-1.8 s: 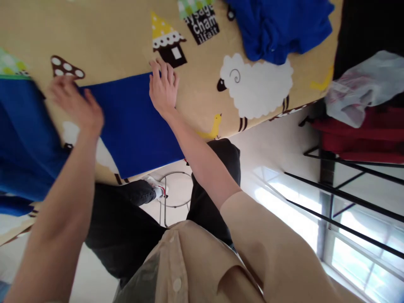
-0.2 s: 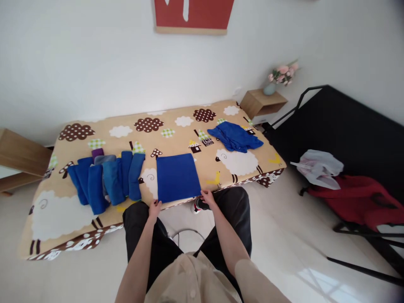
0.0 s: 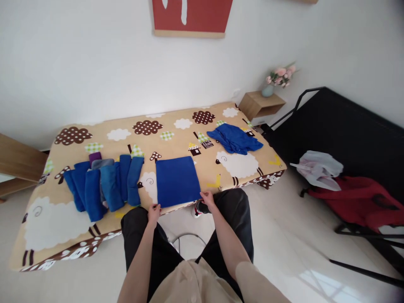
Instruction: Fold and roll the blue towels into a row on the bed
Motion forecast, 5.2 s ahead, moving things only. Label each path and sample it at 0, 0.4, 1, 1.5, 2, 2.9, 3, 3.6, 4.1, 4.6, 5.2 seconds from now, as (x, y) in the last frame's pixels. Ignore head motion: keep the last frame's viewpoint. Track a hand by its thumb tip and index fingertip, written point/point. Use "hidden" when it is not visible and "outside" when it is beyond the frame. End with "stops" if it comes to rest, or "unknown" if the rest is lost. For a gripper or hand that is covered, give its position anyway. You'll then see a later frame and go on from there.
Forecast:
left hand: (160, 204)/(159, 204) (160, 207)/(160, 206) (160, 206)/(160, 202) (161, 196)/(160, 196) (160, 199)/(159, 199) (160, 199)/(159, 198) (161, 198)/(159, 195) (165, 204)/(168, 194) (160, 205)/(167, 198) (158, 201)/(159, 195) (157, 195)/(156, 196)
right hand: (200, 192)/(203, 193) (201, 195)/(202, 194) (200, 198)/(199, 193) (198, 187)/(198, 186) (200, 192)/(201, 191) (200, 190)/(201, 190) (201, 190)/(202, 188) (199, 198)/(194, 190) (199, 195)/(193, 192) (199, 195)/(196, 191) (198, 188)/(198, 187)

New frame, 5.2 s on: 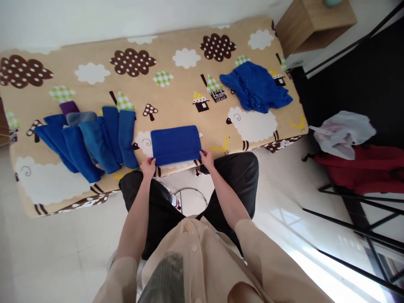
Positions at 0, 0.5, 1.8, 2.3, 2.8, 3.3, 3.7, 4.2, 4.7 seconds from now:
left hand: (154, 159)/(153, 158) (155, 163)/(154, 163) (162, 170)/(161, 162) (156, 168)/(159, 160) (154, 161)/(153, 158) (154, 161)/(153, 159) (156, 163)/(157, 159) (158, 166)/(161, 154) (156, 156)/(154, 151)
right hand: (200, 151)/(200, 151) (200, 155)/(200, 154) (198, 164)/(196, 155) (200, 157)/(199, 152) (201, 151)/(202, 150) unknown

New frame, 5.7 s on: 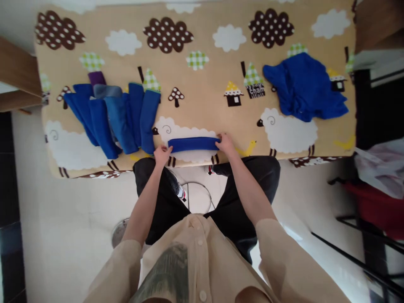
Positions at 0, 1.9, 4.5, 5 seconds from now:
blue towel: (194, 144) (139, 142) (135, 134) (135, 134)
blue towel: (303, 88) (303, 88) (255, 109) (191, 161)
left hand: (172, 146)/(167, 148) (111, 147)/(106, 132) unknown
right hand: (216, 142)/(217, 136) (136, 160)/(136, 148) (220, 116)/(217, 114) (175, 189)/(177, 181)

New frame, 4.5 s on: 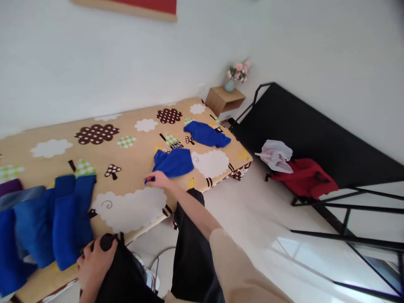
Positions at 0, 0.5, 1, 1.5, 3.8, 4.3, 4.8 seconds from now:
blue towel: (174, 162) (108, 282) outside outside hidden hidden hidden
right hand: (151, 177)/(148, 176) (116, 286)/(119, 271) (116, 292)/(118, 301) (113, 294)/(129, 296) outside (194, 261)/(185, 255) (217, 180)/(215, 175)

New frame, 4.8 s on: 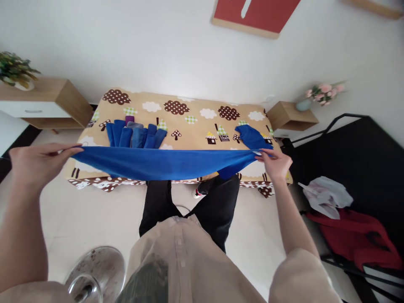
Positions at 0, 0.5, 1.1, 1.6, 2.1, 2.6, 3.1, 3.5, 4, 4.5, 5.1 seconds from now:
blue towel: (174, 162) (200, 154) (209, 151) (211, 145) (202, 157) (201, 159) (196, 162) (197, 165) stops
left hand: (79, 147)/(66, 143) (136, 140)/(132, 142) (170, 125)/(167, 126) (168, 141)/(168, 142) (165, 161)/(164, 163) (165, 163)/(164, 166) (181, 164)/(179, 165) (180, 165)/(179, 166) (179, 165)/(178, 165) (181, 161)/(179, 162) (194, 163)/(193, 163)
right hand: (261, 151)/(260, 150) (278, 157)/(277, 155) (270, 145)/(270, 143) unknown

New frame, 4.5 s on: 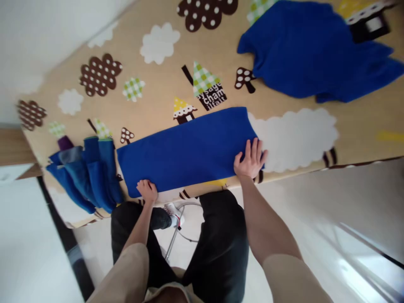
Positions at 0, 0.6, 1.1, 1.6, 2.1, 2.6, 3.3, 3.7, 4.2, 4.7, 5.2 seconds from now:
blue towel: (186, 152) (186, 152) (186, 152) (186, 152) (186, 152) (182, 160) (182, 159) (176, 159) stops
left hand: (150, 184)/(150, 182) (166, 182)/(168, 179) (125, 151)/(118, 147) (160, 170)/(154, 160) (163, 169)/(155, 158) (164, 170)/(156, 158) unknown
right hand: (239, 154)/(247, 139) (238, 156)/(246, 141) (237, 155)/(246, 141) (239, 155)/(246, 141) (235, 152)/(243, 139) (220, 118)/(231, 104) (237, 105)/(242, 98) (221, 121)/(227, 107) (221, 127)/(227, 113) (232, 158)/(239, 146) (234, 157)/(240, 144)

